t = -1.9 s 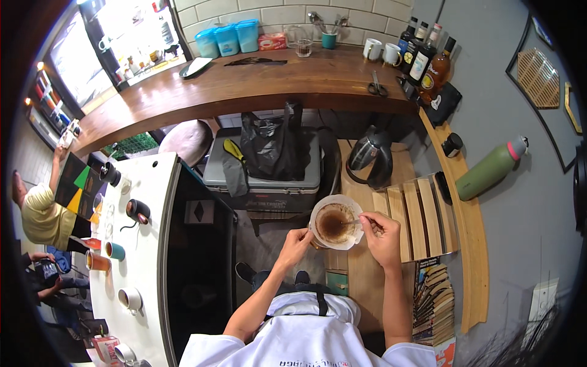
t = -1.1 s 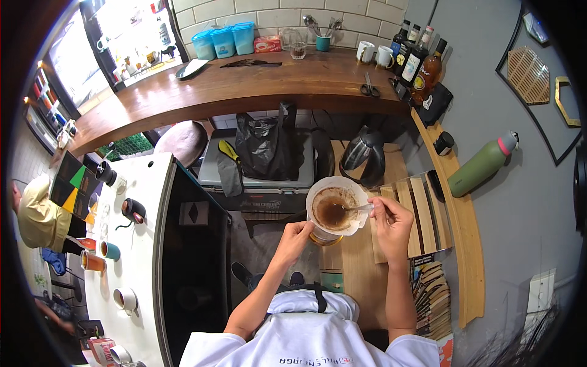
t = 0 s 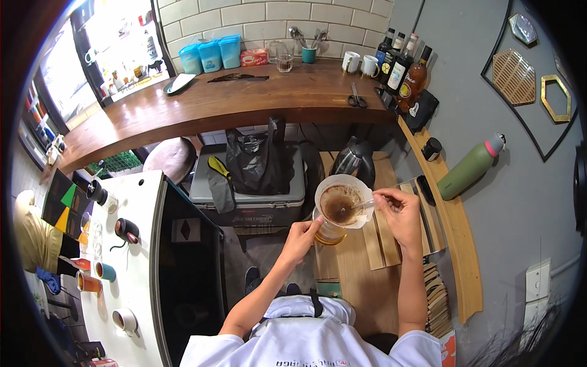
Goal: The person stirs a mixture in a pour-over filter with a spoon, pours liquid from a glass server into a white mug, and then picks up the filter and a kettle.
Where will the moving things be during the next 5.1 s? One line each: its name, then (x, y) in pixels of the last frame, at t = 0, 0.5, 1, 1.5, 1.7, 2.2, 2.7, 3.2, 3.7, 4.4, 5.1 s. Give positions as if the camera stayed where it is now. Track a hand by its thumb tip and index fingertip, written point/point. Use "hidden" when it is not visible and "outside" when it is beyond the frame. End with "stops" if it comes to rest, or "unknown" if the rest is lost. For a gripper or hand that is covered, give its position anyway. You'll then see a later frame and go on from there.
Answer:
pour-over dripper with white paper filter: (344, 201) (318, 221) (301, 231) (300, 232) (300, 232) (281, 221) (288, 212) (344, 222) (371, 253) (379, 291) (384, 305)
glass coffee server: (330, 234) (306, 247) hidden hidden hidden hidden (285, 242) (328, 246) (345, 268) (356, 294) (364, 309)
metal spoon: (361, 205) (342, 220) (325, 228) (324, 229) (325, 229) (308, 215) (315, 210) (368, 234) (386, 275) (387, 309) (401, 319)
left hand: (319, 218)/(324, 235) (297, 234)/(297, 249) (281, 244)/(280, 257) (279, 245)/(283, 256) (279, 244)/(284, 252) (264, 237)/(271, 249) (269, 226)/(276, 239) (323, 226)/(321, 241) (350, 247)/(338, 257) (363, 280)/(353, 286) (370, 296)/(359, 299)
right hand: (377, 196)/(375, 191) (375, 188)/(383, 182) (370, 182)/(375, 176) (370, 181)/(375, 175) (371, 181)/(378, 174) (356, 217)/(361, 208) (331, 247)/(327, 240) outside outside/(231, 365) (388, 340)/(386, 336) (407, 324)/(401, 332)

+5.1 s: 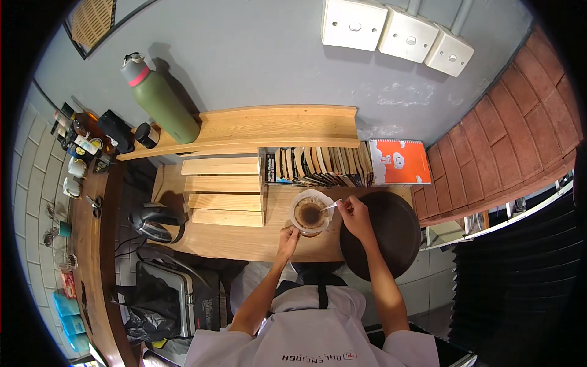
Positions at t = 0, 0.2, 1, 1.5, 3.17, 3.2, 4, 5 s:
metal spoon: (329, 206) (327, 203) (320, 215) (317, 211) (321, 215) (322, 215) (318, 208) (313, 204)
left hand: (297, 225)/(298, 237) (296, 224)/(297, 235) (298, 225)/(300, 225) (299, 223)/(297, 225) (298, 226)/(294, 223) (298, 226)/(294, 223) (290, 223)/(287, 220) (289, 215)/(289, 212)
right hand: (337, 202)/(346, 208) (333, 199)/(341, 204) (327, 218)/(328, 217) (325, 213)/(328, 213) (329, 215)/(334, 218) (329, 215)/(334, 218) (326, 211)/(330, 214) (320, 203)/(322, 205)

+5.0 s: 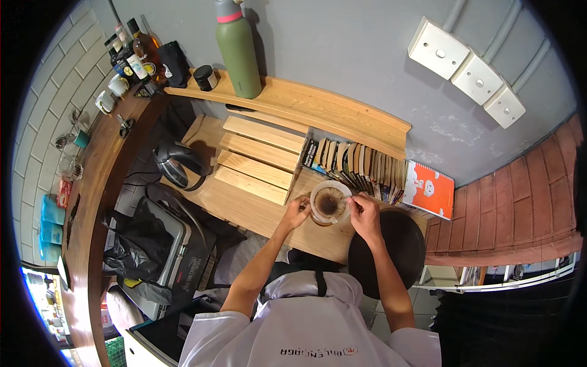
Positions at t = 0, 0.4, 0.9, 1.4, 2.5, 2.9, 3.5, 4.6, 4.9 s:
pour-over dripper with white paper filter: (330, 201) (333, 203) (332, 205) (332, 200) (351, 137) (347, 135) (328, 132) (246, 128) (238, 131)
glass coffee server: (323, 222) (324, 223) (322, 225) (321, 224) (336, 185) (334, 187) (312, 187) (227, 177) (221, 179)
metal spoon: (342, 199) (344, 203) (346, 205) (348, 202) (391, 131) (385, 136) (352, 120) (213, 112) (210, 109)
left hand: (311, 203)/(311, 201) (311, 207)/(311, 206) (310, 208)/(310, 216) (308, 208)/(303, 218) (320, 161)/(310, 177) (318, 161)/(308, 176) (293, 156)/(288, 168) (218, 147)/(221, 144) (210, 151)/(211, 152)
right hand: (349, 200)/(350, 202) (350, 203)/(352, 205) (351, 203)/(353, 205) (359, 200)/(361, 203) (416, 119)/(419, 128) (406, 117)/(405, 128) (383, 99)/(383, 112) (233, 97)/(228, 100) (231, 90)/(223, 95)

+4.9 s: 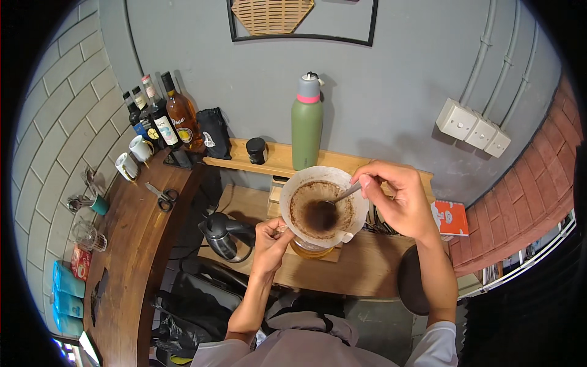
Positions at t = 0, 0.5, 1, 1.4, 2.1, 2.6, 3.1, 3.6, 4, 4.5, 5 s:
pour-over dripper with white paper filter: (323, 206) (328, 217) (327, 213) (323, 214) (337, 217) (334, 218) (326, 214) stops
glass coffee server: (313, 250) (315, 258) (315, 254) (311, 255) (323, 257) (322, 258) (318, 255) stops
metal spoon: (344, 195) (346, 208) (350, 209) (346, 205) (365, 214) (362, 216) (350, 213) (352, 210) (354, 211) (352, 212) (349, 216)
left hand: (296, 226)/(297, 227) (301, 235)/(302, 235) (300, 234)/(293, 245) (298, 234)/(293, 244) (311, 236)/(312, 239) (310, 238)/(309, 241) (304, 236)/(299, 244) (303, 236)/(299, 244) (304, 237)/(300, 244) (304, 235)/(299, 245) (302, 238)/(295, 248)
right hand: (365, 180)/(356, 183) (364, 196)/(357, 197) (371, 192)/(362, 193) (376, 192)/(367, 186) (386, 206)/(377, 206) (380, 208)/(372, 209) (370, 203)/(363, 204) (372, 199)/(364, 200) (373, 201)/(365, 203) (372, 206)/(365, 204) (369, 206)/(361, 206)

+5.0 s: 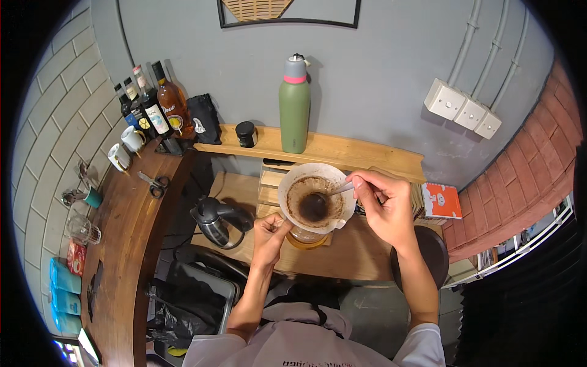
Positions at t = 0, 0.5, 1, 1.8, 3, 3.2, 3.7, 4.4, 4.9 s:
pour-over dripper with white paper filter: (316, 197) (314, 196) (323, 173) (341, 124) (332, 213) (332, 215) (326, 218) (328, 224) (345, 239)
glass coffee server: (307, 239) (305, 238) (315, 219) (329, 180) (318, 249) (317, 250) (312, 251) (320, 260) (347, 274)
metal spoon: (338, 191) (338, 193) (345, 166) (364, 118) (352, 202) (351, 201) (347, 206) (353, 202) (380, 230)
left hand: (292, 219)/(286, 230) (291, 220)/(286, 231) (298, 199)/(288, 215) (313, 155)/(298, 174) (309, 228)/(308, 229) (308, 230)/(308, 231) (302, 231)/(298, 239) (307, 245)/(301, 257) (328, 262)/(329, 273)
right hand: (357, 181)/(349, 181) (359, 176)/(349, 179) (370, 152)/(360, 152) (383, 86)/(375, 95) (365, 190)/(358, 189) (367, 193)/(360, 191) (360, 192)/(355, 194) (374, 186)/(365, 189) (394, 217)/(388, 218)

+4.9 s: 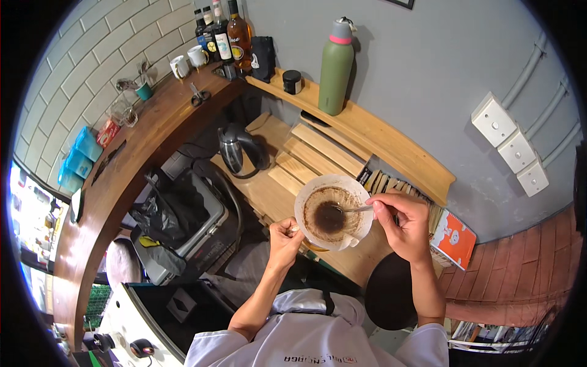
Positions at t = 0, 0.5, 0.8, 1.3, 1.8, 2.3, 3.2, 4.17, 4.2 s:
pour-over dripper with white paper filter: (333, 212) (332, 227) (321, 226) (312, 222) (310, 217) (291, 216) (253, 219) (234, 222) (234, 222)
glass coffee server: (316, 247) (316, 261) (309, 261) hidden hidden hidden hidden hidden hidden
metal spoon: (355, 209) (356, 226) (348, 222) (340, 222) (338, 214) (311, 201) (249, 207) (234, 213) (234, 213)
left hand: (306, 225)/(300, 235) (306, 243)/(298, 255) (298, 243)/(290, 257) (295, 239)/(295, 240) (286, 238)/(283, 249) (272, 237)/(270, 252) (241, 240)/(242, 241) (224, 245)/(225, 257) (224, 245)/(224, 257)
right hand: (376, 203)/(370, 202) (377, 211)/(369, 215) (375, 206)/(366, 208) (368, 220)/(359, 216) (361, 199)/(351, 201) (350, 181)/(339, 183) (277, 196)/(269, 194) (246, 196)/(241, 198) (245, 196)/(241, 198)

